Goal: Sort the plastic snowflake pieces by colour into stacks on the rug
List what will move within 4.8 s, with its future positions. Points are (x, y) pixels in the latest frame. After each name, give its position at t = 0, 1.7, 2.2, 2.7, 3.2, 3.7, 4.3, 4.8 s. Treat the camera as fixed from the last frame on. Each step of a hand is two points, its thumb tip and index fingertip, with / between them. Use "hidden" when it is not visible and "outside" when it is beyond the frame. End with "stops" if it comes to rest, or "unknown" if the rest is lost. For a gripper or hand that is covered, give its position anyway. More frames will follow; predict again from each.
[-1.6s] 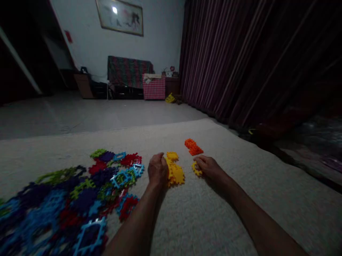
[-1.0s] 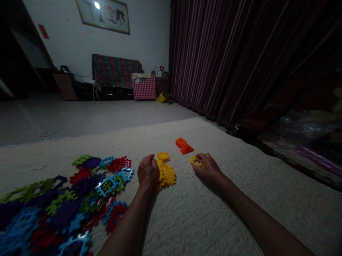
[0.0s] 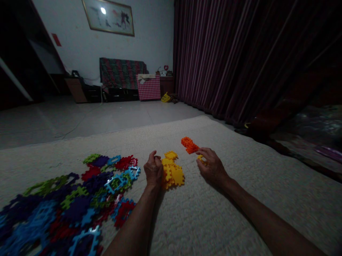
solid yellow snowflake piece: (171, 155) (203, 148) (203, 152) (203, 156) (204, 158) (204, 158) hidden hidden
solid yellow snowflake piece: (177, 175) (177, 175) (177, 175) (177, 175) (176, 175) (191, 175) (201, 162) (204, 156)
right hand: (198, 159)/(195, 154) (198, 152)/(200, 144) unknown

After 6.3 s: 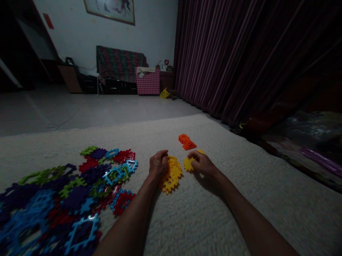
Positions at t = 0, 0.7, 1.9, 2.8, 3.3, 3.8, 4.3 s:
solid yellow snowflake piece: (189, 164) (195, 157) (200, 153) stops
left hand: (164, 157)/(168, 151) (164, 157)/(168, 152) (164, 155)/(167, 150) (166, 153)/(167, 149) (166, 153)/(167, 149) (171, 159)/(174, 154) (171, 158)/(173, 153)
right hand: (192, 163)/(187, 157) (192, 161)/(192, 150) (175, 167)/(174, 160) (170, 167)/(176, 167) (183, 155)/(183, 157) (186, 166)/(178, 154) (184, 165)/(177, 159)

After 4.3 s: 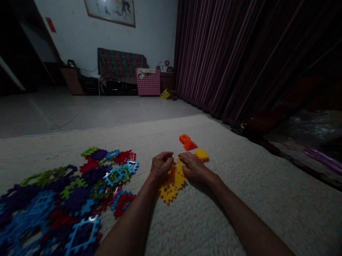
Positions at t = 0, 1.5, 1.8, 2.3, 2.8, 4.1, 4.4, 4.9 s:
solid yellow snowflake piece: (178, 178) hidden hidden (182, 176) (184, 172) (196, 179) (197, 178) (205, 158)
yellow four-hole snowflake piece: (168, 193) (168, 193) (168, 193) (170, 198) hidden (176, 193) stops
left hand: (172, 158)/(173, 154) (165, 152)/(165, 149) (165, 153)/(167, 150) (162, 167)/(165, 161) (172, 173)/(175, 164) (165, 170)/(169, 164) stops
right hand: (185, 166)/(178, 160) (181, 177)/(178, 168) (177, 180)/(174, 170) (180, 176)/(179, 170) (183, 171)/(181, 168) (198, 186)/(194, 168) (198, 183)/(194, 169) (203, 162)/(209, 152)

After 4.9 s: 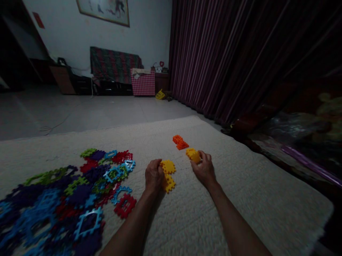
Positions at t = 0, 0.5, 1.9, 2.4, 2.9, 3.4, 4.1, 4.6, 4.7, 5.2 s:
solid yellow snowflake piece: (168, 167) (168, 167) (179, 167) (179, 168) (197, 158) (197, 158) (196, 157) hidden hidden hidden
yellow window snowflake piece: hidden hidden (167, 166) (167, 166) (167, 166) (167, 166) (176, 167) (196, 156) stops
right hand: (193, 159)/(198, 150) (194, 160)/(198, 152) (182, 172)/(173, 160) (176, 172)/(174, 160) (195, 161)/(200, 149) (187, 162)/(186, 152) (175, 170)/(173, 158) (192, 158)/(198, 147) (196, 158)/(204, 148) (194, 159)/(200, 153)

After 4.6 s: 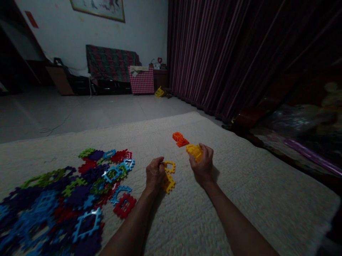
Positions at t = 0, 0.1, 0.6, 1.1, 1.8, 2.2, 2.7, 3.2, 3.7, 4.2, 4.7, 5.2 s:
yellow open-centre snowflake piece: (169, 167) (169, 167) (169, 167) (169, 167) (173, 166) (176, 167) (177, 168) (200, 155) stops
yellow four-hole snowflake piece: (168, 185) (168, 185) (168, 185) (168, 185) (168, 185) (168, 185) (168, 185) (168, 185) (168, 185) (168, 185) (166, 181) (169, 170)
left hand: (161, 164)/(164, 158) (161, 164)/(164, 158) (162, 164)/(164, 158) (161, 164)/(164, 158) (162, 165)/(166, 159) (162, 165)/(165, 159) (162, 165)/(165, 159) (162, 165)/(165, 159) (162, 165)/(165, 159) (161, 165)/(164, 158) (155, 162)/(157, 155) (157, 162)/(158, 155)
right hand: (192, 155)/(199, 144) (197, 155)/(205, 145) (195, 156)/(201, 150) (193, 156)/(203, 149) (176, 171)/(171, 161) (173, 165)/(176, 156) (174, 169)/(174, 161) (197, 157)/(204, 146) (196, 160)/(202, 148) (186, 163)/(182, 158) (165, 190)/(158, 174) (173, 176)/(167, 167)

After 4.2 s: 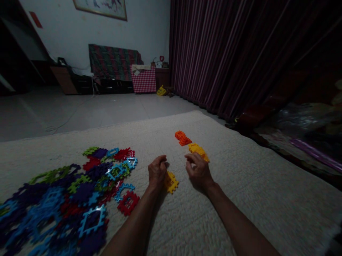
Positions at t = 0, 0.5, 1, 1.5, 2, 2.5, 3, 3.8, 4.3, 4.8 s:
yellow four-hole snowflake piece: (170, 183) (168, 180) (172, 169) (186, 155) (205, 156) (203, 157) (203, 160) (203, 160) (203, 160) hidden
yellow open-centre snowflake piece: hidden hidden hidden (170, 169) (170, 169) (170, 169) (171, 169) (177, 162) (180, 159) (207, 156)
left hand: (163, 164)/(166, 157) (158, 160)/(159, 154) (159, 161)/(161, 154) (160, 160)/(161, 154) (160, 161)/(161, 154) (160, 161)/(161, 154) (159, 161)/(161, 154) (170, 166)/(173, 165) (174, 165)/(176, 166) (170, 164)/(174, 160)
right hand: (188, 162)/(184, 157) (168, 188)/(161, 173) (176, 175)/(170, 166) (183, 160)/(186, 148) (201, 158)/(208, 150) (200, 160)/(206, 151) (172, 175)/(169, 161) (177, 161)/(175, 157) (173, 161)/(178, 152) (200, 154)/(207, 147)

